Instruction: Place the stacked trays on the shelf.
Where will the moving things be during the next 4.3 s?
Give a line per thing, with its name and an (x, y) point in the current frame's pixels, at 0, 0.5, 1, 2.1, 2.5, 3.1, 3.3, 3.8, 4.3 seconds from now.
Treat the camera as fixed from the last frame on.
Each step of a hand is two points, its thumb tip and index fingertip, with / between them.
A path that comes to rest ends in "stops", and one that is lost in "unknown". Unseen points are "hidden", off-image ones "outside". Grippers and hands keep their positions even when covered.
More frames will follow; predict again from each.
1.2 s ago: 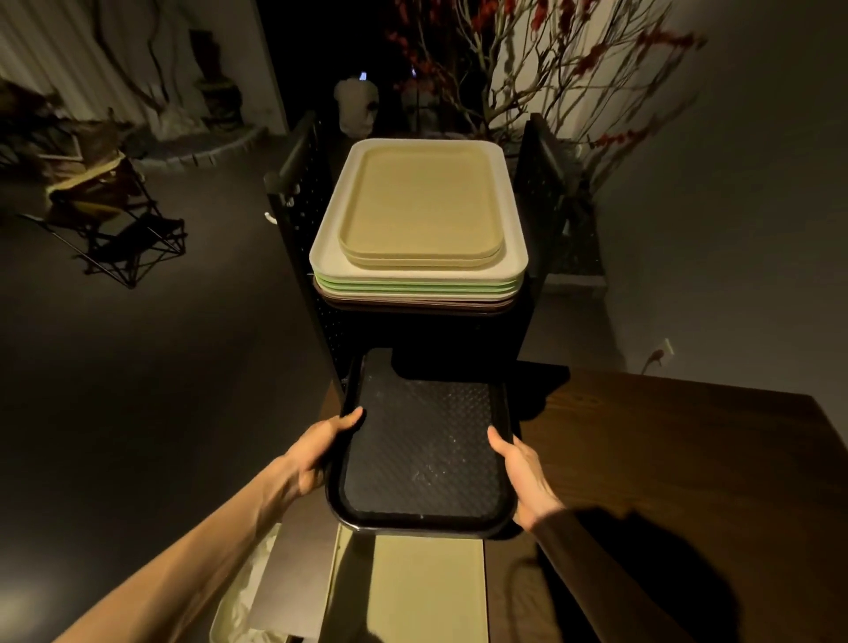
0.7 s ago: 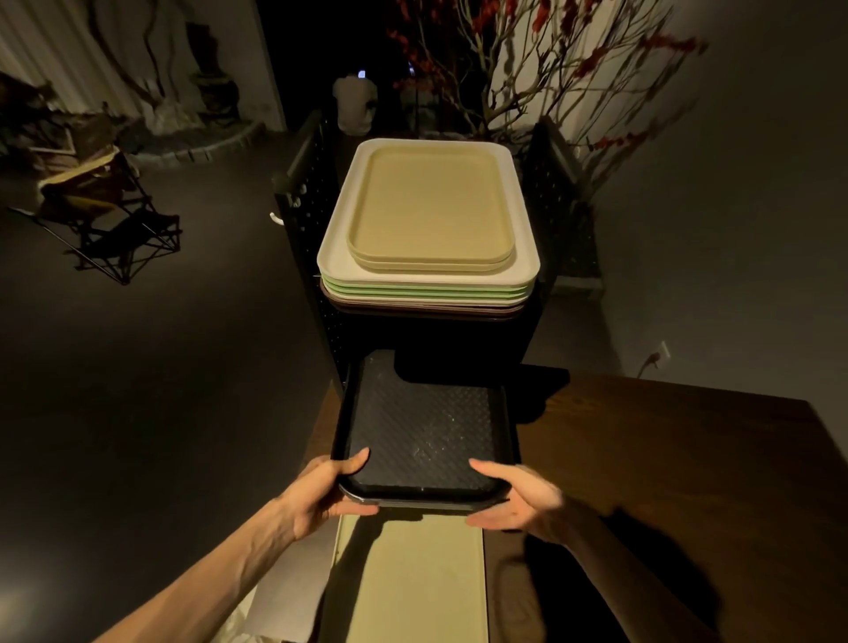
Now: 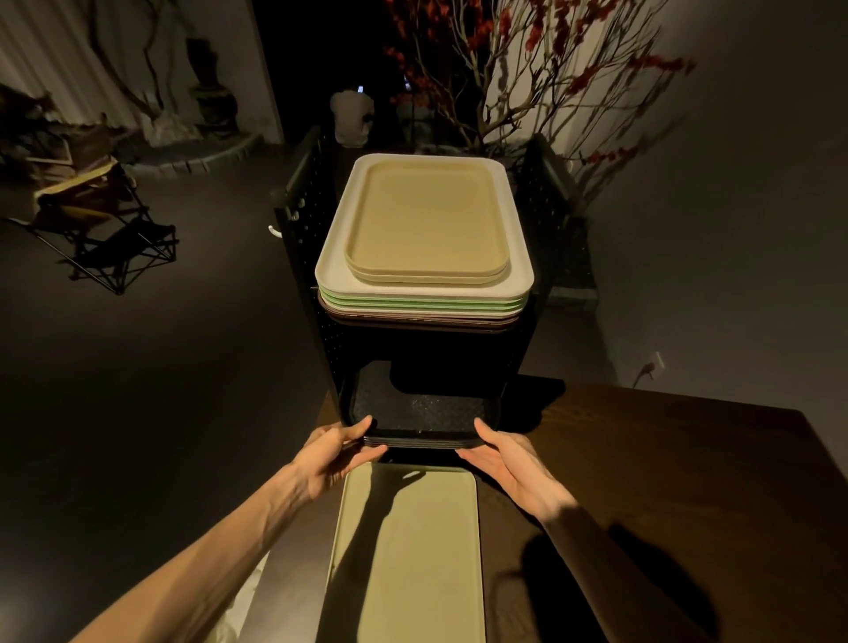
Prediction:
pale yellow rectangular tray: (405, 563) (405, 563) (408, 593) (429, 560) (419, 499) (411, 465) (409, 449) (411, 437) (418, 439)
left hand: (373, 427)/(372, 426) (372, 475)/(371, 467) (337, 622)/(326, 609) (343, 580)/(346, 575) (343, 529)/(347, 533) (356, 556)/(345, 555) (353, 524)/(349, 522) (356, 496)/(354, 491) (357, 494)/(355, 496)
right hand: (473, 425)/(474, 432) (455, 493)/(463, 476) (461, 619)/(488, 586) (493, 562)/(488, 551) (470, 559)/(470, 550) (481, 549)/(476, 551) (476, 527)/(474, 526) (480, 512)/(472, 501) (470, 509)/(460, 495)

